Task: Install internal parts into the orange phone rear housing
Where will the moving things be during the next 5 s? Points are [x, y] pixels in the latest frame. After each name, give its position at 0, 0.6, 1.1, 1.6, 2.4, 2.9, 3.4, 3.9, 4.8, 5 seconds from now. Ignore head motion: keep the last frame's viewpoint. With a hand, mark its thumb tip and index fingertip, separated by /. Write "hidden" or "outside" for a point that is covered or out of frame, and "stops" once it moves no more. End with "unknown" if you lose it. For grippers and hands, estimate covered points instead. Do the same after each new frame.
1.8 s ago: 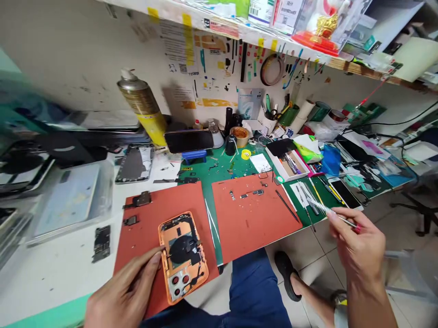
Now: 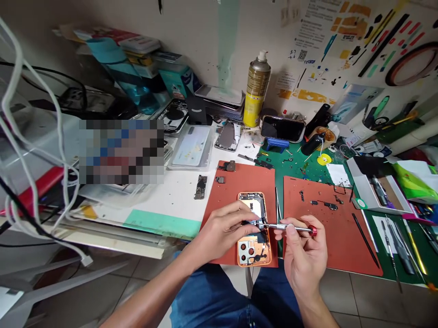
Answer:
orange phone rear housing: [254, 230] [254, 230] [254, 230] [254, 230] [255, 235] [261, 247] [264, 252] [262, 254] [264, 258] [264, 258]
silver precision screwdriver with red cap: [289, 228] [290, 229] [290, 230] [291, 230] [276, 286] [282, 270] [289, 253] [296, 235] [272, 236] [271, 237]
left hand: [257, 228]/[262, 220] [255, 225]/[258, 228] [255, 224]/[258, 227] [259, 231]/[258, 224] [232, 216]/[248, 209] [234, 245]/[253, 216] [233, 227]/[256, 208] [234, 228]/[257, 211] [244, 229]/[257, 216] [243, 230]/[256, 216]
right hand: [292, 227]/[302, 220] [291, 228]/[301, 221] [288, 229]/[300, 222] [286, 231]/[300, 223] [286, 280]/[285, 270] unknown

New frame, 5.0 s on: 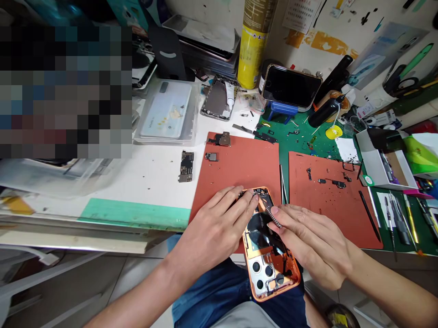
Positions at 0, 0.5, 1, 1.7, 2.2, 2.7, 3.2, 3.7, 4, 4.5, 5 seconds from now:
silver precision screwdriver with red cap: [280, 225] [278, 224] [277, 224] [270, 220] stops
right hand: [289, 242]/[274, 240] [285, 240]/[273, 236] [283, 239]/[274, 233] [268, 248]/[263, 234] [266, 241]/[268, 237] [266, 246]/[265, 236] [266, 251]/[265, 236] [268, 253]/[262, 236] [271, 253]/[265, 237] [271, 255]/[263, 237] [272, 251]/[264, 237]

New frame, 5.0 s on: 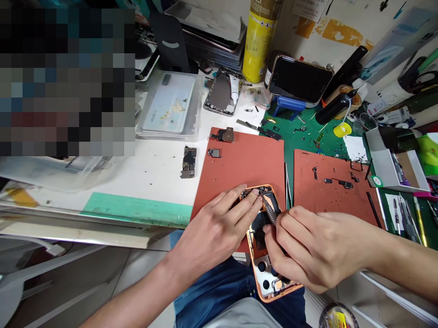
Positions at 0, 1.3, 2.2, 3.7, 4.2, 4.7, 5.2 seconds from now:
silver precision screwdriver with red cap: [274, 219] [272, 216] [274, 219] [271, 216] [273, 218] [291, 230] [358, 228]
right hand: [275, 252]/[267, 237] [276, 258]/[268, 238] [272, 250]/[265, 235] [273, 258]/[265, 239] [276, 255]/[269, 237] [297, 262]/[288, 259] [361, 233]/[381, 221]

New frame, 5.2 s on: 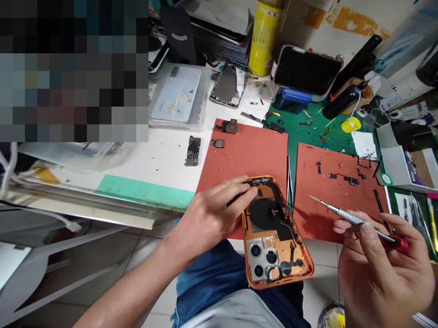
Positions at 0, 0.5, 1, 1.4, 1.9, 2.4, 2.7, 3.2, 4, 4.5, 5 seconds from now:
orange phone rear housing: [274, 231] [274, 226] [265, 231] [261, 224] stops
silver precision screwdriver with red cap: [359, 222] [371, 244] [388, 246] [390, 237] [396, 247] [336, 240] [315, 243] [296, 235] [298, 237] [301, 245] [302, 238]
left hand: [244, 201]/[256, 194] [240, 197]/[258, 193] [246, 221]/[270, 199] [248, 236]/[262, 201] [260, 272]/[265, 205] [261, 273]/[260, 218] [248, 225]/[257, 219] [254, 222]/[256, 219] [249, 224]/[258, 231] [250, 225]/[258, 229] [250, 227]/[258, 219]
right hand: [362, 227]/[384, 216] [374, 247]/[396, 242] [381, 243]/[405, 245] [394, 235]/[405, 238] [395, 242]/[412, 243] [342, 241]/[349, 232] [316, 242]/[326, 230] [301, 239]/[309, 225] [297, 245]/[311, 229] [299, 250]/[308, 241] [302, 246]/[315, 231]

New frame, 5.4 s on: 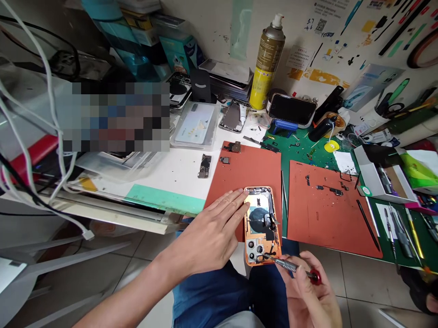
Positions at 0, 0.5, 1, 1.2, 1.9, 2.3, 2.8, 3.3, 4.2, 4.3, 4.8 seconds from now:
silver precision screwdriver with red cap: [294, 269] [303, 262] [311, 235] [277, 217] [262, 205] [262, 204] [261, 206] [263, 211] stops
left hand: [231, 230]/[252, 206] [247, 232]/[256, 202] [254, 233]/[256, 202] [259, 233]/[256, 201] [259, 229]/[254, 199] [257, 228]/[254, 199] [257, 229]/[256, 197] [257, 226]/[256, 196] [256, 228]/[255, 196] [257, 230]/[255, 196] [257, 225]/[256, 196]
right hand: [303, 266]/[302, 254] [312, 258]/[306, 251] [300, 242]/[315, 234] [278, 246]/[275, 229] [269, 242]/[259, 224] [268, 240]/[260, 224] [264, 239]/[257, 222] [257, 231]/[257, 222] [256, 240]/[253, 219] [256, 241]/[254, 218] [252, 249]/[254, 218]

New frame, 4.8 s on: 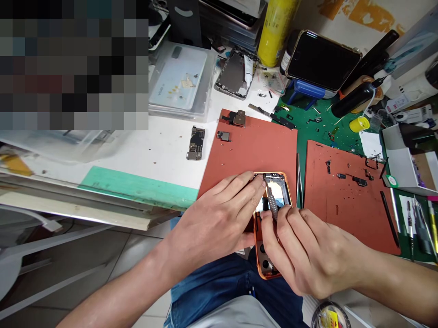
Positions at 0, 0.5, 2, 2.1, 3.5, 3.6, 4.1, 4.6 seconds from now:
orange phone rear housing: [274, 225] [274, 226] [275, 223] [275, 223] [275, 227] [275, 228] [255, 261] [219, 190]
silver precision screwdriver with red cap: [274, 207] [273, 207] [273, 206] [272, 201] [423, 253] [334, 240] [328, 327] [355, 217]
left hand: [265, 222]/[265, 186] [266, 224]/[264, 186] [261, 218]/[265, 186] [263, 220]/[265, 186] [260, 232]/[260, 199] [260, 232]/[262, 198] [247, 249]/[219, 212] [260, 221]/[254, 160]
right hand: [263, 258]/[264, 217] [262, 249]/[262, 216] [267, 239]/[261, 217] [267, 241]/[260, 219] [373, 254]/[345, 258] [331, 242]/[311, 255] outside [356, 219]/[322, 223]

